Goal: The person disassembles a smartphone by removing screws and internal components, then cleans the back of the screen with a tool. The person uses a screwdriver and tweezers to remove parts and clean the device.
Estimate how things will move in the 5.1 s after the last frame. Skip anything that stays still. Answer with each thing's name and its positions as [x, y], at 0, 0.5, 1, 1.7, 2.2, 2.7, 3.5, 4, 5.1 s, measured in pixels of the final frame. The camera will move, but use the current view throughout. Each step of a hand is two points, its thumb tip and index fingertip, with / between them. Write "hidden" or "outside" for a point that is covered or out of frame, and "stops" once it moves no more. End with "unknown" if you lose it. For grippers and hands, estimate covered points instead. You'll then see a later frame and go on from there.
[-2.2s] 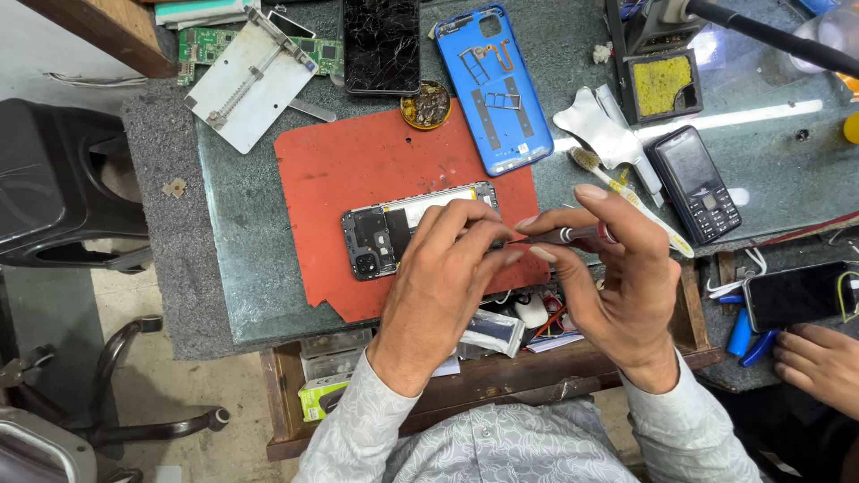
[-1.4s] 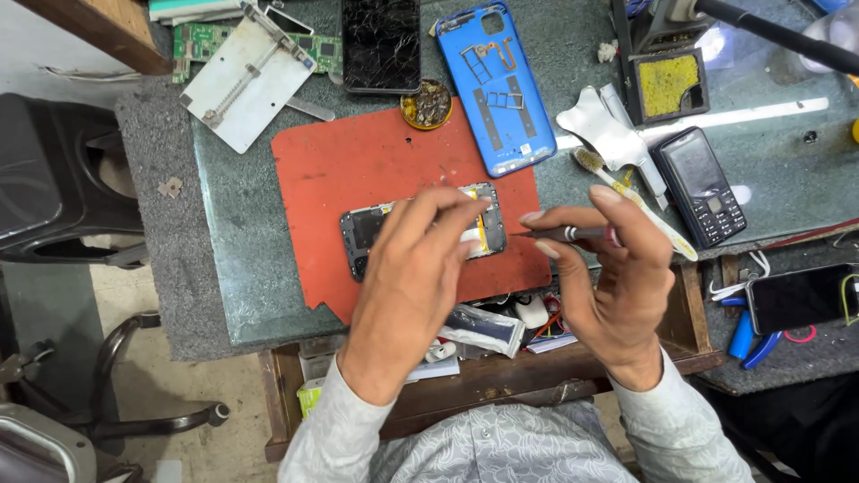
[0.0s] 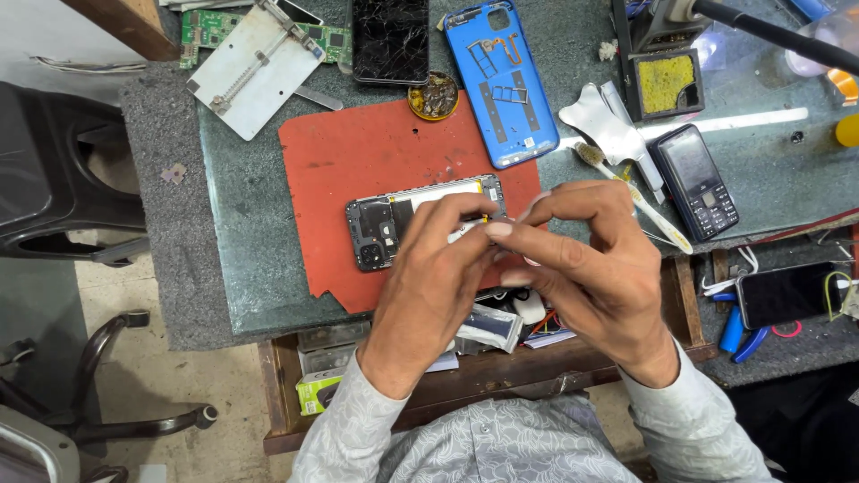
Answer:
gray precision screwdriver with red cap: [510, 241] [510, 250] [510, 242] [517, 249] [560, 235] [637, 201] [579, 190] [532, 183] [516, 191]
left hand: [489, 254]/[500, 225] [499, 256]/[508, 229] [505, 250]/[499, 234] [512, 249]/[505, 217] [512, 260]/[509, 226] [505, 152]/[532, 118] [513, 242]/[494, 171] [508, 244]/[491, 172] [501, 215]/[504, 172]
right hand: [502, 272]/[501, 221] [515, 264]/[513, 232] [518, 265]/[510, 219] [516, 265]/[513, 220] [553, 241]/[579, 189] [615, 201]/[693, 168] [562, 192]/[610, 151] [515, 193]/[530, 142] [516, 208]/[510, 159]

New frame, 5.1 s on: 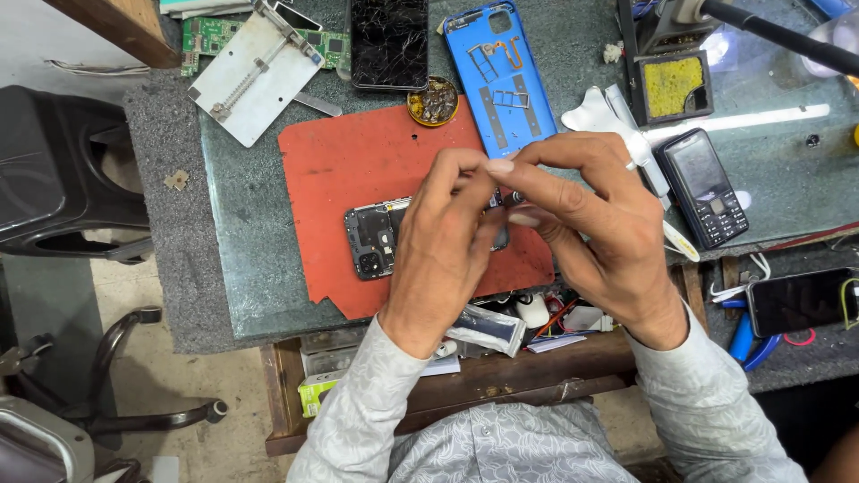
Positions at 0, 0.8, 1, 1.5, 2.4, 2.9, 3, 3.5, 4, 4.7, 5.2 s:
gray precision screwdriver with red cap: [509, 195] [496, 195] [576, 161] [600, 163] [606, 177] [600, 188] [603, 188] [588, 183] [578, 177] [574, 166] [584, 167]
left hand: [497, 218]/[499, 174] [510, 217]/[497, 178] [525, 234]/[499, 178] [514, 198]/[509, 186] [489, 246]/[473, 155] [472, 235]/[470, 220] [466, 238]/[465, 221] [464, 233]/[469, 211] [463, 230]/[463, 212] [460, 195]/[472, 177] [498, 116]/[515, 96]
right hand: [510, 212]/[501, 162] [522, 199]/[509, 181] [564, 182]/[610, 141] [578, 171]/[654, 116] [587, 183]/[660, 128] [578, 196]/[653, 147] [579, 192]/[654, 148] [566, 190]/[633, 148] [555, 184]/[610, 156] [560, 165]/[602, 141] [563, 170]/[611, 152]

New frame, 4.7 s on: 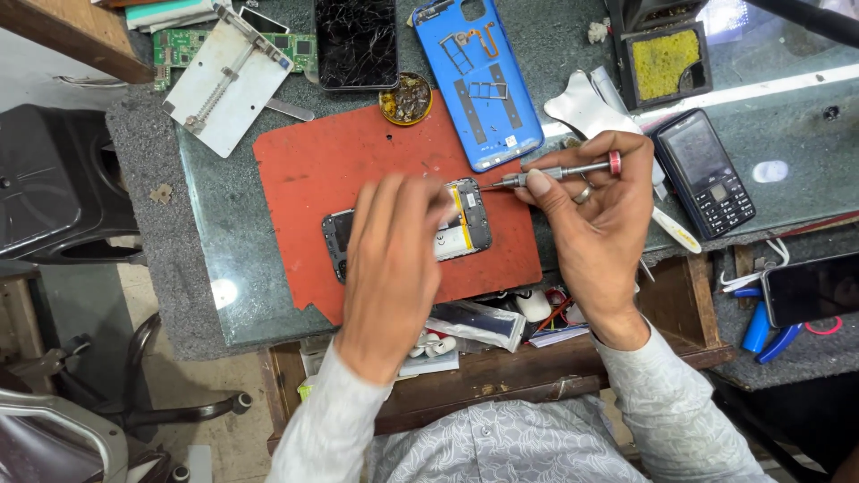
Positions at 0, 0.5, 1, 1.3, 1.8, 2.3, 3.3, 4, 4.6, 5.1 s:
gray precision screwdriver with red cap: [553, 176] [563, 177] [539, 194] [532, 196] [518, 194] [529, 199] [540, 227] [533, 232] stops
left hand: [430, 215]/[438, 197] [463, 131]/[478, 111] [491, 250]/[465, 168] [488, 257]/[464, 170] [489, 256]/[462, 168] [489, 259]/[467, 169] [375, 199]/[357, 162] [461, 225]/[472, 173] [466, 226]/[475, 175] [459, 229]/[477, 179]
right hand: [538, 175]/[582, 148] [542, 180]/[591, 160] [528, 196]/[532, 178] [525, 197]/[524, 183] [537, 203]/[516, 184] [527, 199]/[516, 186] [542, 227]/[534, 208] [534, 230]/[527, 216] stops

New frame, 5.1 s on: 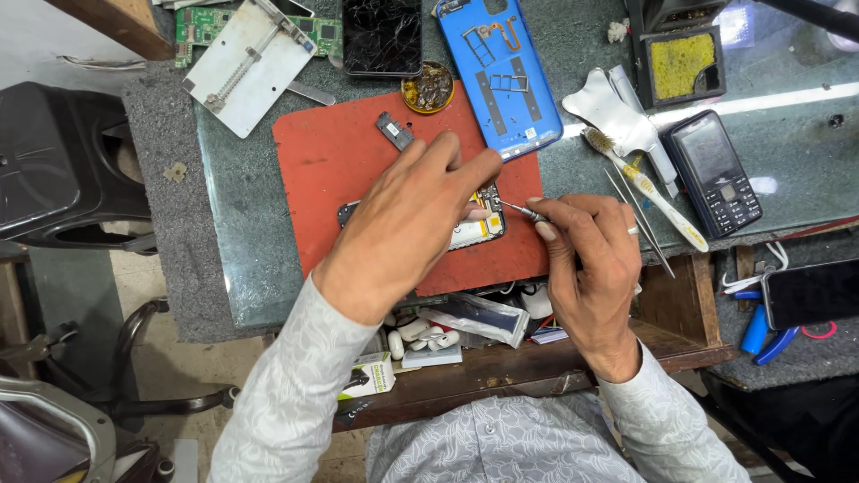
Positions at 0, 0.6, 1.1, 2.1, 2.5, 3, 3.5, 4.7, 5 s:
opened smartphone without back cover: [421, 223] [421, 223] [421, 223] [437, 223] [436, 251] [442, 252] [419, 207] [402, 192] [403, 195]
gray precision screwdriver with red cap: [541, 217] [540, 220] [539, 223] [483, 375] [567, 271] [569, 257] [544, 280] [506, 311] [569, 283]
left hand: [471, 213]/[492, 164] [470, 219]/[485, 162] [467, 225]/[472, 159] [384, 264]/[389, 205] [431, 243]/[447, 205] [434, 252]/[451, 204] [363, 209]/[395, 159] [327, 188]/[403, 149] [331, 196]/[400, 149]
right hand: [540, 218]/[536, 203] [540, 221]/[535, 205] [539, 226]/[534, 212] [467, 300]/[449, 277] [490, 258]/[485, 255] [484, 271]/[482, 267] [468, 279]/[469, 223] [465, 274]/[470, 226] [520, 260]/[518, 221]

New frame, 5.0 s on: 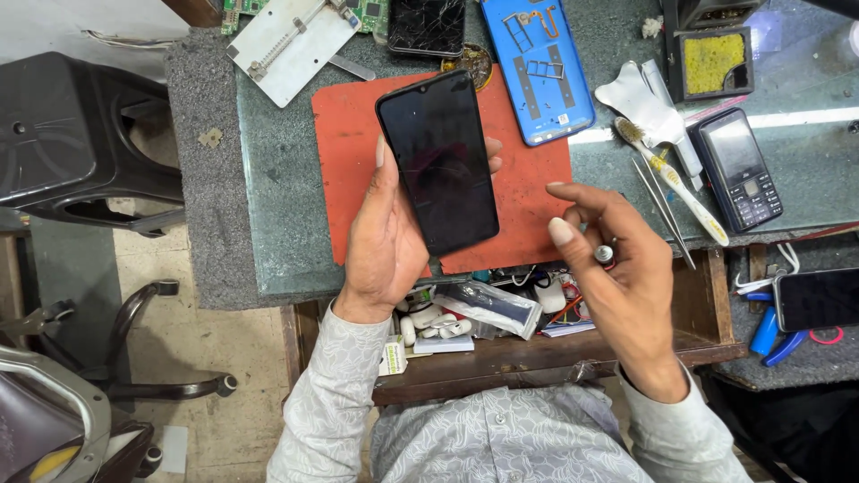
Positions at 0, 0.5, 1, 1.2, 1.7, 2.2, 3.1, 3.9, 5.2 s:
opened smartphone without back cover: [438, 164] [440, 170] [470, 205] stops
gray precision screwdriver with red cap: [603, 254] [600, 224] [634, 209] [626, 200] [560, 195] [531, 196] [508, 191] [518, 190] [539, 171]
left hand: [378, 149]/[445, 111] [392, 158]/[463, 115] [520, 246]/[499, 145] [510, 245]/[482, 147] [506, 242]/[476, 145] [380, 186]/[378, 128] [508, 215]/[497, 172] [497, 208]/[514, 178] [479, 189]/[477, 175]
right hand: [554, 230]/[554, 192] [575, 239]/[564, 192] [627, 218]/[678, 176] [620, 202]/[666, 158] [558, 198]/[561, 152] [519, 201]/[533, 154] [517, 211]/[501, 155] [524, 212]/[503, 164] [535, 179]/[534, 117]

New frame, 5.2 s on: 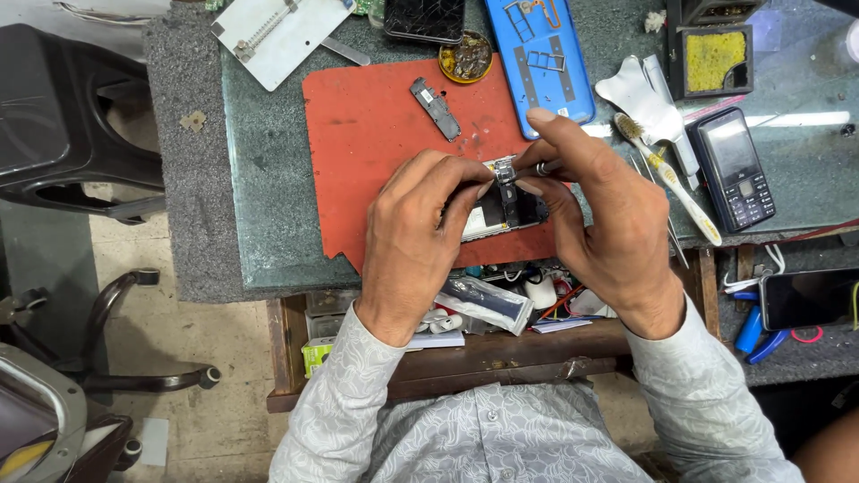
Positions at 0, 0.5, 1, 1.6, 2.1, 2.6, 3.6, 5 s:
gray precision screwdriver with red cap: [544, 169] [534, 171] [509, 186] [533, 163] [512, 169] [550, 167] [577, 164] [545, 167]
left hand: [479, 186]/[478, 172] [486, 171]/[481, 164] [543, 77]/[544, 64] [498, 184]/[506, 163] [514, 187]/[502, 145] [514, 213]/[505, 154] [485, 138]/[530, 98] [545, 199]/[529, 134]
right hand: [538, 176]/[542, 112] [512, 178]/[532, 120] [512, 205]/[505, 148] [532, 167]/[519, 96] [522, 187]/[508, 132] [540, 175]/[545, 104] [560, 170]/[585, 114] [545, 182]/[543, 123]

